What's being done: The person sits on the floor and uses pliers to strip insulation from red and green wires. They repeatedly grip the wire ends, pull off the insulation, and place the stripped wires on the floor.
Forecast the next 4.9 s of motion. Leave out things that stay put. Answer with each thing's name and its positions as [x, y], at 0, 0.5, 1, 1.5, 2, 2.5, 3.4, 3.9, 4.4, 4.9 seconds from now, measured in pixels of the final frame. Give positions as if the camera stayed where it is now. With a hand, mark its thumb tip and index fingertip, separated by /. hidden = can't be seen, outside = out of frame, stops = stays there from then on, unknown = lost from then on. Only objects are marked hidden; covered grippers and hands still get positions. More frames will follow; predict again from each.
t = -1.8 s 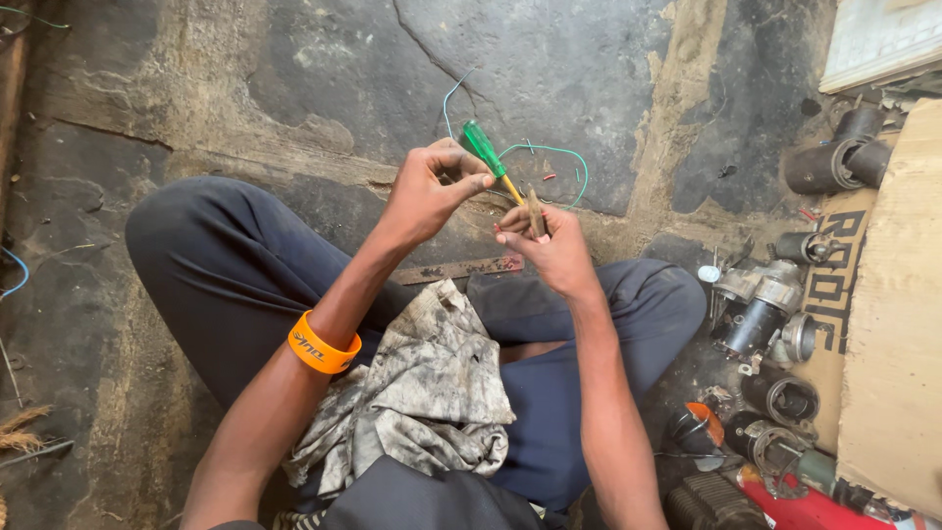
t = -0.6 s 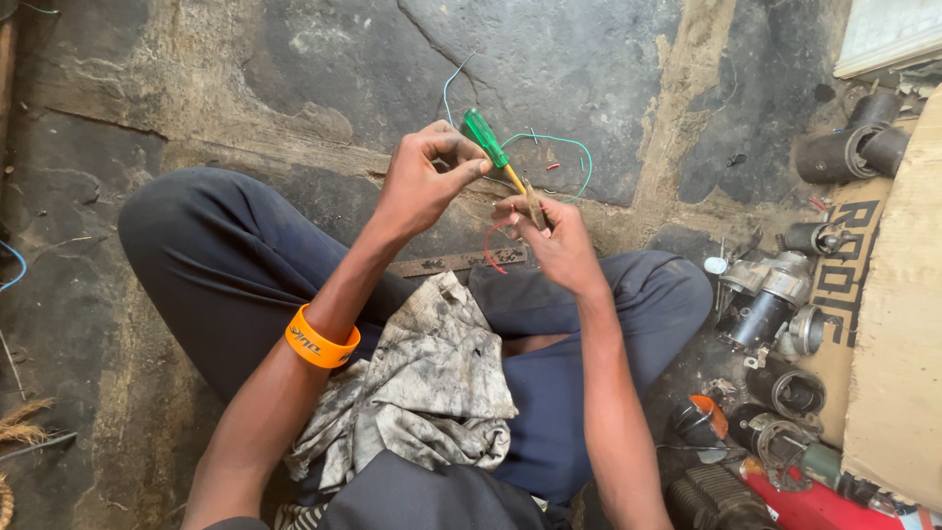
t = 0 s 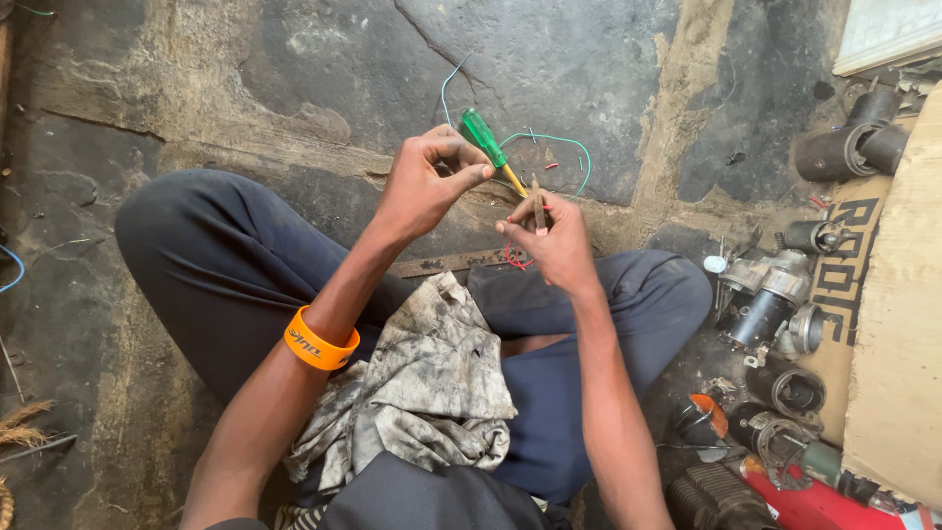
red-handled pliers: [540, 216] [534, 216] [518, 203] [541, 199] [522, 202] [540, 206] [554, 213] [529, 225] [512, 214] [509, 192]
red wire: [512, 253] [508, 219] [571, 209] [521, 220] [503, 203] [514, 213] [502, 188] [487, 151] [485, 136] [485, 137]
left hand: [490, 173]/[486, 170] [484, 163]/[478, 158] [489, 158]/[485, 158] [477, 141]/[473, 140] [488, 155]/[484, 156] [467, 139]/[467, 142] [501, 183]/[502, 186] [479, 157]/[479, 163] [468, 143]/[467, 142] [467, 140]/[472, 140]
right hand: [500, 225]/[514, 222] [504, 226]/[503, 209] [490, 216]/[498, 207] [510, 193]/[508, 194] [493, 210]/[498, 200] [500, 210]/[517, 211] [547, 205]/[534, 174] [519, 234]/[513, 161] [506, 219]/[484, 201] [509, 222]/[505, 186]

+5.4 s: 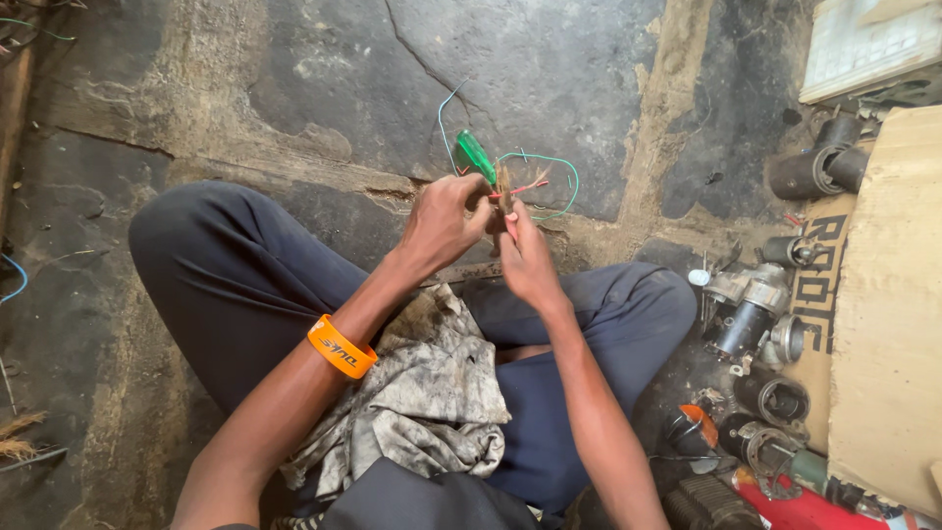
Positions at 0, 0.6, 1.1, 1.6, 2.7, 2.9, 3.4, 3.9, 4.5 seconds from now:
red-handled pliers: [508, 206] [512, 204] [505, 207] [503, 206] [504, 204] [504, 203] [502, 206] [477, 229] [508, 196]
left hand: [487, 200]/[478, 198] [487, 208]/[489, 198] [487, 204]/[484, 202] [491, 207]/[482, 206] [489, 205]/[487, 203] [491, 206]/[485, 204] [489, 211]/[482, 207] [486, 178]/[491, 187] [508, 196]/[504, 184]
right hand: [507, 233]/[502, 208] [509, 231]/[500, 205] [503, 231]/[501, 215] [505, 236]/[500, 227] [505, 233]/[500, 221] [505, 235]/[498, 215] [504, 236]/[495, 207] [483, 226]/[472, 239] [514, 205]/[505, 214]

